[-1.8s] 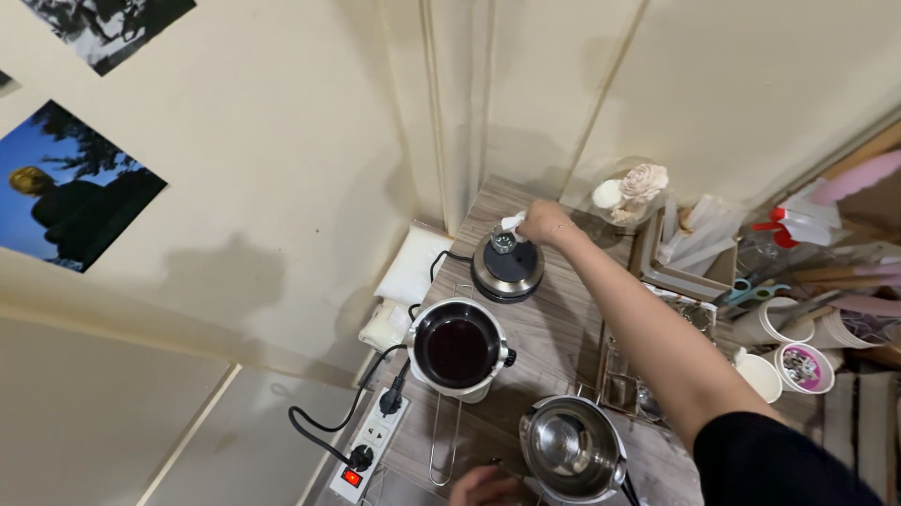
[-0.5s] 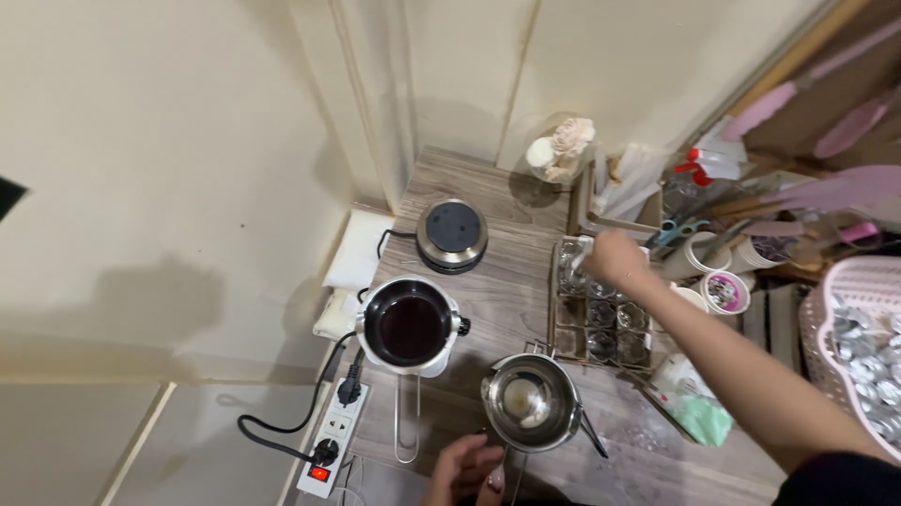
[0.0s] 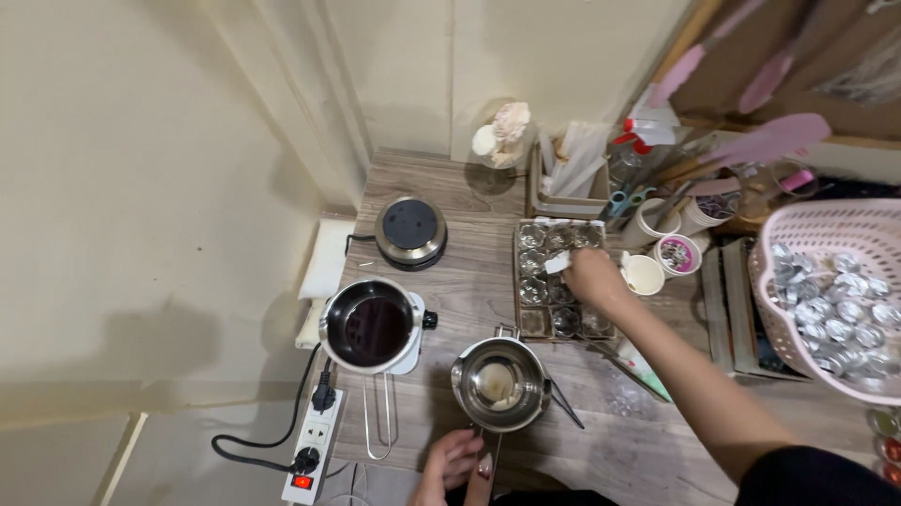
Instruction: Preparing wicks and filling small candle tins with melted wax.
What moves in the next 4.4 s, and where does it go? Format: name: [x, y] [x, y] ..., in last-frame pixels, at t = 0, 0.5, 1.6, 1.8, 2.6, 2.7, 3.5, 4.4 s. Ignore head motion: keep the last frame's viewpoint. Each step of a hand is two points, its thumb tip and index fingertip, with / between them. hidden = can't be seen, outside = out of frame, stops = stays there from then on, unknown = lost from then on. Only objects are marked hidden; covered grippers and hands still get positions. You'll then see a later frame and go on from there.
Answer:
white tissue: [558, 261] [666, 415] [438, 499] [437, 476] [470, 454] [465, 456] [427, 490] [461, 482]
small glass candle cup: [565, 320] [565, 320] [565, 320] [565, 320] [565, 320] [559, 317] [405, 232] [387, 211]
metal tweezers: [608, 353] [608, 353] [595, 350] [589, 343] [547, 334] stops
left hand: [485, 464]/[462, 429] [535, 440]/[542, 413] [451, 481]/[457, 476] [458, 447]/[466, 466] [493, 433]/[493, 427] [486, 432]/[491, 426] [445, 460]/[451, 462] [486, 449]/[476, 468]
right hand: [569, 273]/[576, 272] [669, 432]/[659, 432] [581, 323]/[601, 321] [602, 348]/[606, 357] [573, 312]/[572, 310] [567, 309]/[565, 303] [425, 218]/[427, 215] [570, 276]/[575, 269]

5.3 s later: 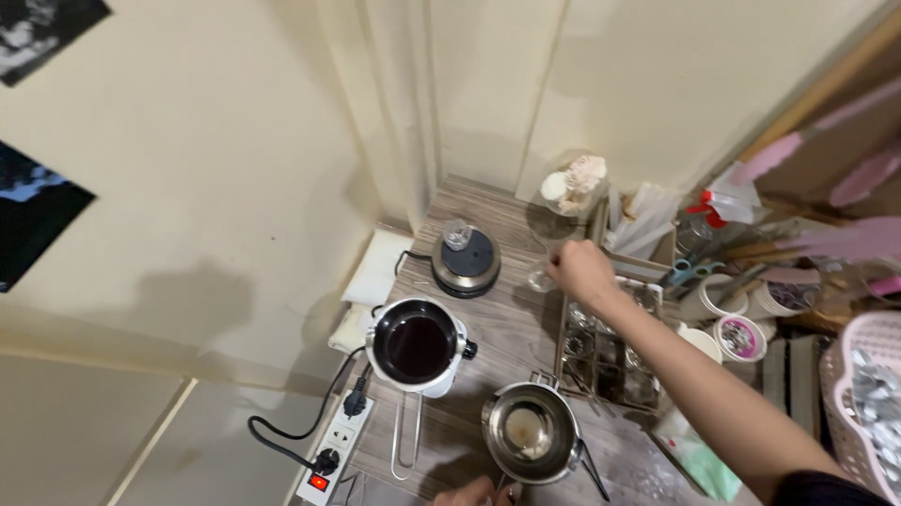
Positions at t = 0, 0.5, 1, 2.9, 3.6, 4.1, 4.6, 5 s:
white tissue: hidden hidden hidden hidden [546, 471] outside outside outside
small glass candle cup: [541, 278] [484, 243] [492, 239] stops
right hand: [549, 269]/[557, 266] [498, 234]/[504, 232] [612, 288]/[620, 285] [488, 281]/[497, 294] [560, 497]/[559, 460] outside outside outside

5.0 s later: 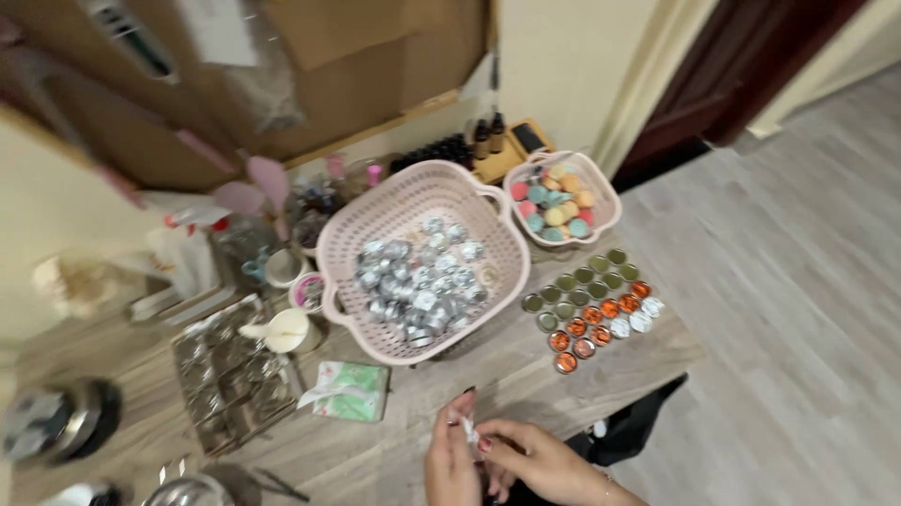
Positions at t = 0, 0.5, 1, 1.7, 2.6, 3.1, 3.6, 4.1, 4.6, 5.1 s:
white tissue: [470, 433] [375, 473] [311, 469] [277, 426] [465, 433] [474, 433] [452, 440] [452, 444] [457, 443] [467, 442]
small silver candle tin: hidden hidden hidden [543, 249] [587, 381] [565, 385] [559, 374] [562, 370] [574, 375] [581, 376]
small silver candle tin: hidden hidden hidden [557, 246] [601, 369] stops
left hand: [451, 424]/[462, 406] [347, 465]/[343, 439] [326, 460]/[307, 431] [304, 416]/[297, 392] [478, 430]/[482, 405] [491, 430]/[493, 408] [470, 437]/[469, 417] [470, 438]/[469, 421] [474, 439]/[473, 421] [482, 441]/[483, 418]
right hand: [485, 453]/[472, 442] [447, 313]/[450, 300] [473, 255]/[472, 247] [551, 265]/[558, 256] [592, 376]/[603, 372] [573, 391]/[580, 399] [564, 380]/[564, 392] [567, 377]/[567, 388] [581, 382]/[581, 393] [574, 385]/[587, 366]

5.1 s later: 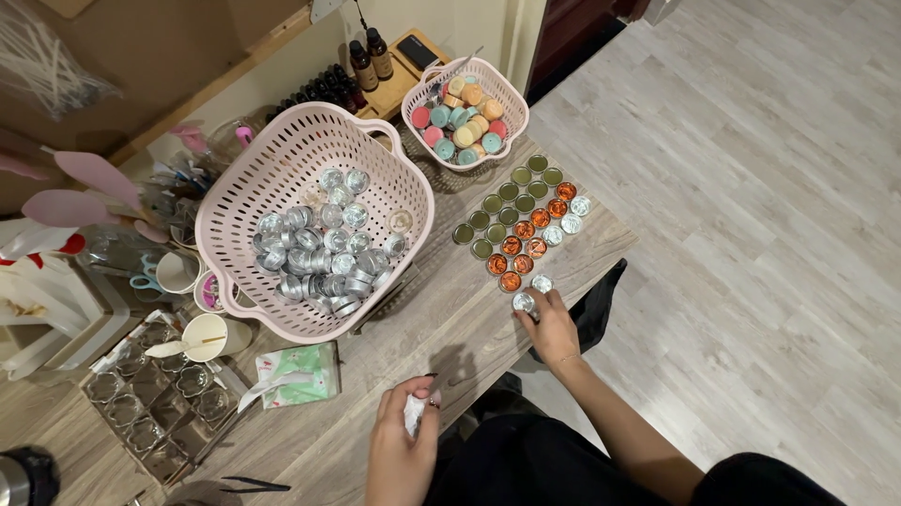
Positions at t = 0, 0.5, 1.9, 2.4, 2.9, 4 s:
white tissue: [415, 410] [415, 413] [426, 401] [428, 401] [426, 404] [398, 437]
left hand: [430, 404]/[427, 380] [433, 405]/[429, 380] [447, 392]/[441, 368] [451, 387]/[441, 365] [446, 392]/[438, 368] [415, 423]/[408, 402]
right hand: [518, 312]/[526, 291] [526, 314]/[533, 292] [542, 299]/[546, 268] [551, 293]/[541, 278] [546, 287]/[543, 283] [434, 252]/[434, 219]

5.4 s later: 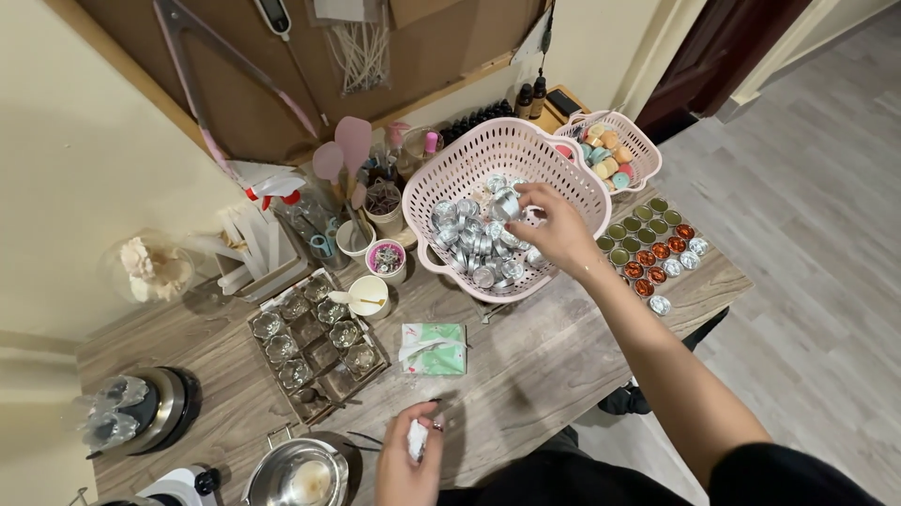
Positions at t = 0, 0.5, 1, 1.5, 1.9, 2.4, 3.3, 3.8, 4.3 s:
white tissue: [417, 439] [517, 363] [686, 334] [714, 328] [713, 330] [716, 333] [730, 329] [725, 330] hidden
small silver candle tin: [508, 204] [537, 303] [704, 267] [688, 298] [707, 287] [703, 281] stops
small silver candle tin: [505, 209] [537, 308] [681, 294] [709, 293] [710, 293] [733, 295] [732, 297] [729, 299] [725, 301]
left hand: [436, 426]/[432, 406] [532, 331]/[512, 296] [662, 297]/[683, 296] [695, 291]/[709, 298] [695, 292]/[716, 308] [703, 299]/[721, 323] [725, 309]/[716, 291] [723, 308]/[720, 288] [720, 308]/[714, 292]
right hand: [509, 229]/[521, 219] [549, 328]/[552, 311] [735, 274]/[723, 268] [710, 296]/[713, 282] [725, 276]/[722, 266] [752, 307]/[734, 272] [733, 312]/[726, 279] [737, 303]/[731, 288] [736, 298]/[731, 296]

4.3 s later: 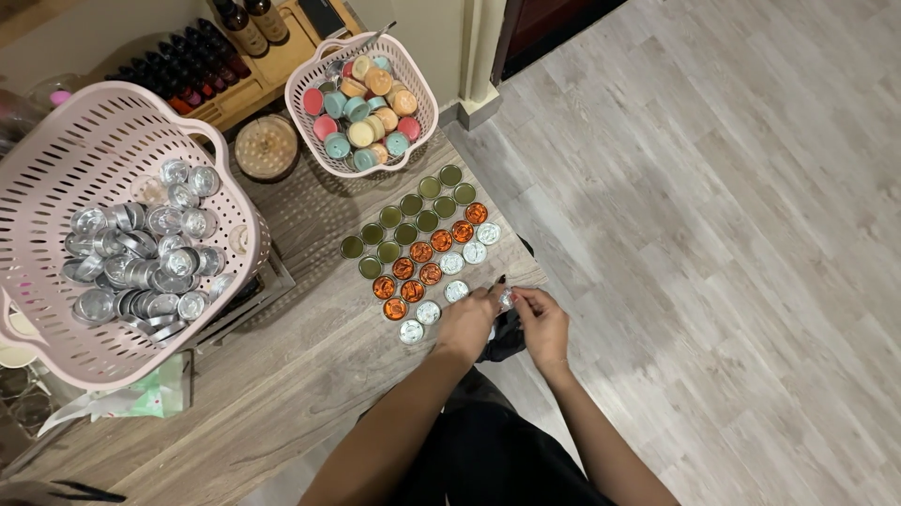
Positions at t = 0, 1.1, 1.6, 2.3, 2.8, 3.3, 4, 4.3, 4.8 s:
left hand: [496, 307]/[500, 285] [499, 290]/[489, 288] [493, 292]/[491, 289] [494, 287]/[488, 288] [497, 293]/[486, 286] [499, 285]/[492, 285] [497, 287]/[491, 290] [497, 285]/[491, 293] [496, 292]/[490, 306]
right hand: [516, 297]/[516, 291] [515, 287]/[518, 290] [515, 284]/[518, 291] [508, 282]/[513, 284] [515, 289]/[520, 306] [514, 286]/[520, 290] [511, 282]/[517, 289] [500, 278]/[517, 293] [502, 288]/[516, 292]

